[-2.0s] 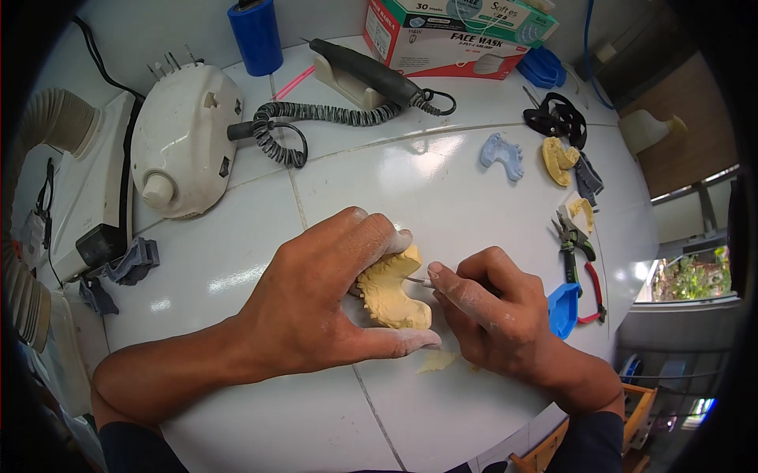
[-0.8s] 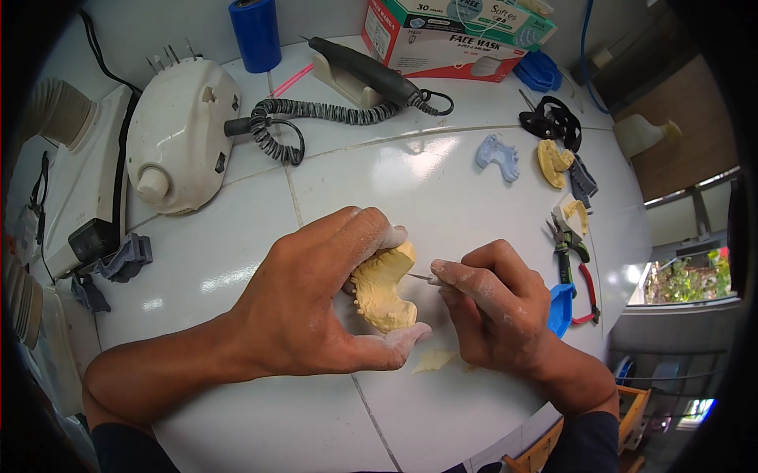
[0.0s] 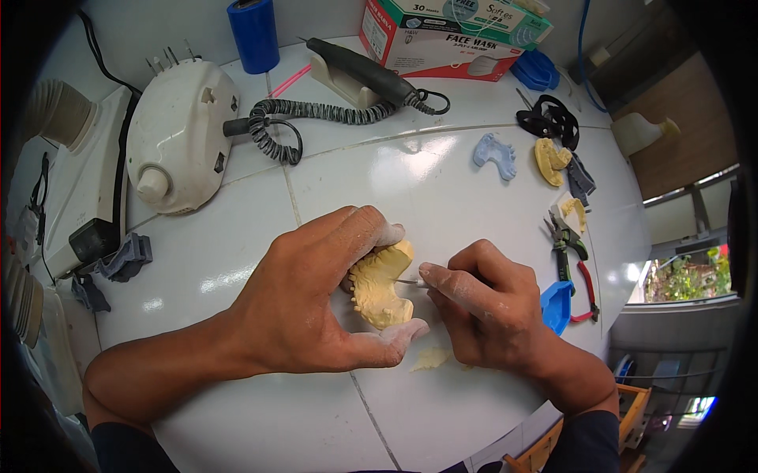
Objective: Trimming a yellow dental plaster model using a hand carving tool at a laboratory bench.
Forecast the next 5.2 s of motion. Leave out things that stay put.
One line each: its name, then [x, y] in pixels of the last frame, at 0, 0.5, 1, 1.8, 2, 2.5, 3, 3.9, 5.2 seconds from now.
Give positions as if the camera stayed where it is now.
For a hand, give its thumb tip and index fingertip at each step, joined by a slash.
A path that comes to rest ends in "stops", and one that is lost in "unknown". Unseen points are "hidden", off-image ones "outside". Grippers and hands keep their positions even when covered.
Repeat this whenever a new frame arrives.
yellow dental plaster model: [378, 285] [377, 287] [377, 287] [377, 286] [378, 286] [378, 286] [377, 287] [379, 283] [387, 273]
metal hand carving knife: [420, 283] [427, 276] [425, 277] [419, 282] [431, 271] [417, 283] [419, 280] [426, 281] [446, 267]
left hand: [400, 337]/[393, 240] [406, 339]/[392, 246] [406, 339]/[393, 243] [405, 341]/[392, 242] [407, 341]/[393, 241] [406, 339]/[392, 243] [409, 343]/[387, 244] [409, 341]/[391, 238] [412, 327]/[426, 223]
right hand: [444, 294]/[425, 270] [445, 289]/[428, 263] [445, 290]/[428, 263] [441, 295]/[423, 268] [441, 287]/[431, 258] [439, 295]/[422, 270] [438, 293]/[422, 264] [439, 290]/[429, 263] [451, 278]/[447, 257]

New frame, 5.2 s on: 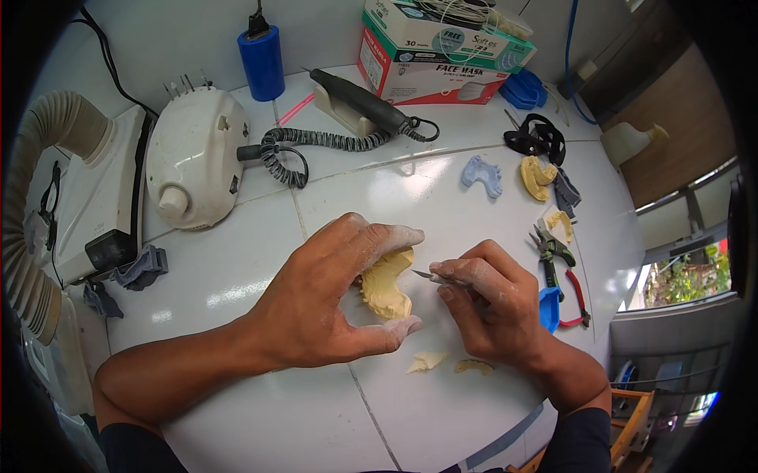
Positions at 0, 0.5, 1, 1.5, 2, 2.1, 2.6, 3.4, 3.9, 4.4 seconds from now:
metal hand carving knife: [438, 279] [436, 282] [434, 280] [435, 280] [431, 281] [431, 281] [425, 289] [429, 283] [427, 284] [421, 287]
left hand: [407, 332]/[418, 239] [407, 338]/[415, 247] [391, 333]/[412, 243] [382, 333]/[412, 247] [380, 331]/[418, 248] [378, 331]/[418, 248] [379, 329]/[416, 249] [377, 330]/[417, 252] [379, 330]/[415, 252] [374, 333]/[412, 255]
right hand: [443, 289]/[439, 270] [441, 292]/[435, 274] [439, 292]/[432, 270] [439, 292]/[433, 267] [435, 292]/[429, 267] [435, 292]/[429, 270] [432, 299]/[422, 277] [434, 296]/[427, 269] [433, 297]/[423, 272] [434, 300]/[423, 279]

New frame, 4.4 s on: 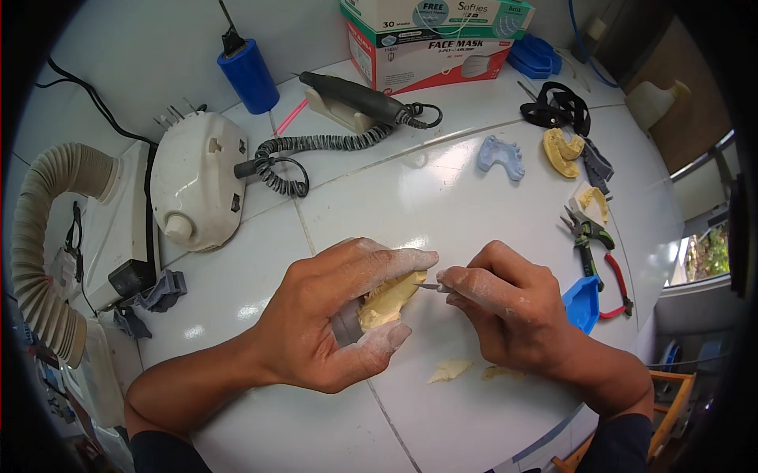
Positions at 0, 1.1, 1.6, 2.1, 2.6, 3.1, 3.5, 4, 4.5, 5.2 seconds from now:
metal hand carving knife: [442, 289] [431, 296] [430, 294] [430, 293] [438, 285] [426, 300] stops
left hand: [386, 345]/[424, 257] [390, 342]/[415, 255] [388, 336]/[415, 255] [385, 337]/[414, 253] [391, 339]/[416, 254] [385, 338]/[416, 256] [388, 338]/[413, 251] [391, 339]/[414, 251] [399, 348]/[417, 255] [398, 342]/[410, 252]
right hand: [457, 301]/[441, 280] [453, 307]/[433, 284] [452, 305]/[436, 285] [451, 306]/[437, 285] [451, 299]/[438, 275] [453, 312]/[432, 288] [453, 309]/[434, 284] [452, 312]/[434, 287] [456, 323]/[433, 294] [451, 313]/[434, 289]

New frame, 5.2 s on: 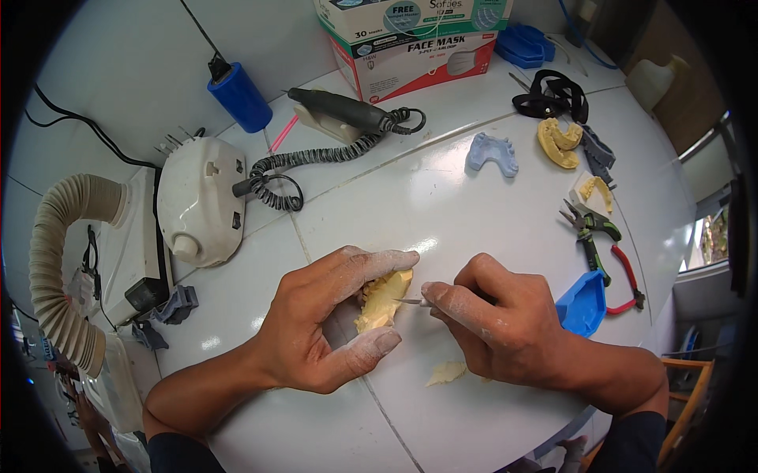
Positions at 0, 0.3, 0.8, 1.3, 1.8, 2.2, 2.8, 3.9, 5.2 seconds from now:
left hand: [391, 346]/[404, 257] [394, 350]/[406, 256] [394, 348]/[405, 256] [389, 344]/[403, 255] [382, 338]/[405, 256] [380, 333]/[405, 256] [380, 333]/[403, 259] [404, 365]/[411, 261] [413, 380]/[409, 266]

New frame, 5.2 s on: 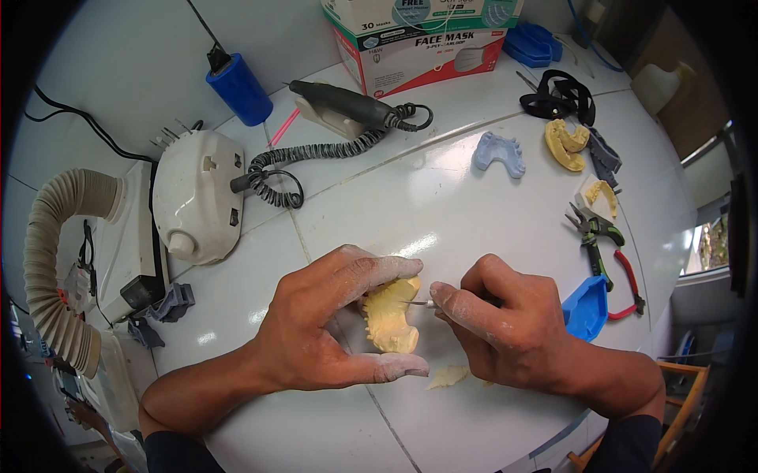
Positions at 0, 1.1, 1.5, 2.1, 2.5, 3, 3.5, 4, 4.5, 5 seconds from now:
yellow dental plaster model: [387, 315] [386, 313] [388, 315] [379, 287] [396, 283] [392, 265] [370, 251] [398, 266] [406, 258] [400, 294]
metal hand carving knife: [431, 304] [436, 300] [430, 308] [506, 249] [508, 207] [503, 205] [466, 202] [459, 254] [489, 246] [488, 264]
left hand: [414, 383]/[413, 268] [411, 376]/[410, 266] [409, 376]/[414, 266] [407, 335]/[404, 245] [410, 323]/[415, 241] [399, 304]/[416, 225] [384, 293]/[382, 200] [394, 311]/[404, 222] [396, 316]/[390, 208] [407, 346]/[426, 252]
right hand: [457, 318]/[437, 294] [456, 319]/[439, 295] [457, 321]/[441, 298] [501, 261]/[510, 239] [505, 219]/[511, 209] [498, 218]/[508, 209] [431, 229]/[438, 208] [435, 276]/[431, 239] [441, 271]/[439, 243] [440, 296]/[439, 271]

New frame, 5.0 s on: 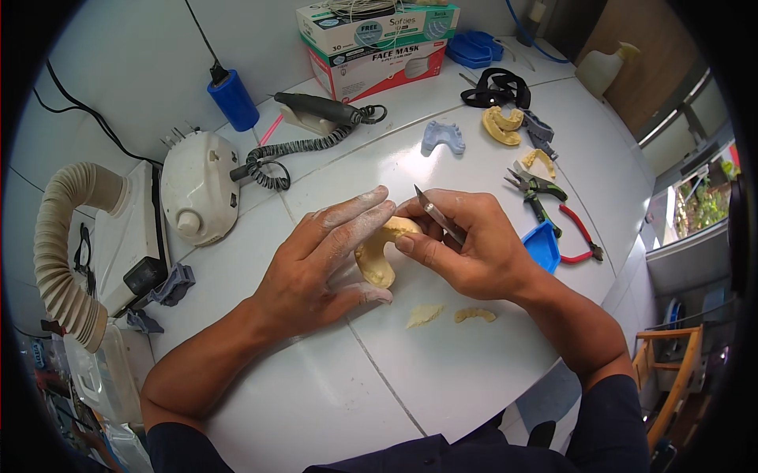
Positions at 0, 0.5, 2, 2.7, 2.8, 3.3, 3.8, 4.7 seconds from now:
yellow dental plaster model: [373, 248] [360, 241] [360, 260] [363, 263] [363, 263] [369, 271] [370, 271] [373, 263]
metal hand carving knife: [441, 218] [462, 163] [420, 266] [421, 272] stops
left hand: [385, 301]/[388, 207] [384, 290]/[377, 191] [385, 296]/[391, 211] [386, 299]/[397, 216] [385, 299]/[398, 215] [387, 304]/[404, 223] stops
right hand: [405, 245]/[402, 229] [450, 185]/[428, 165] [429, 273]/[437, 267] [428, 277]/[440, 271] stops

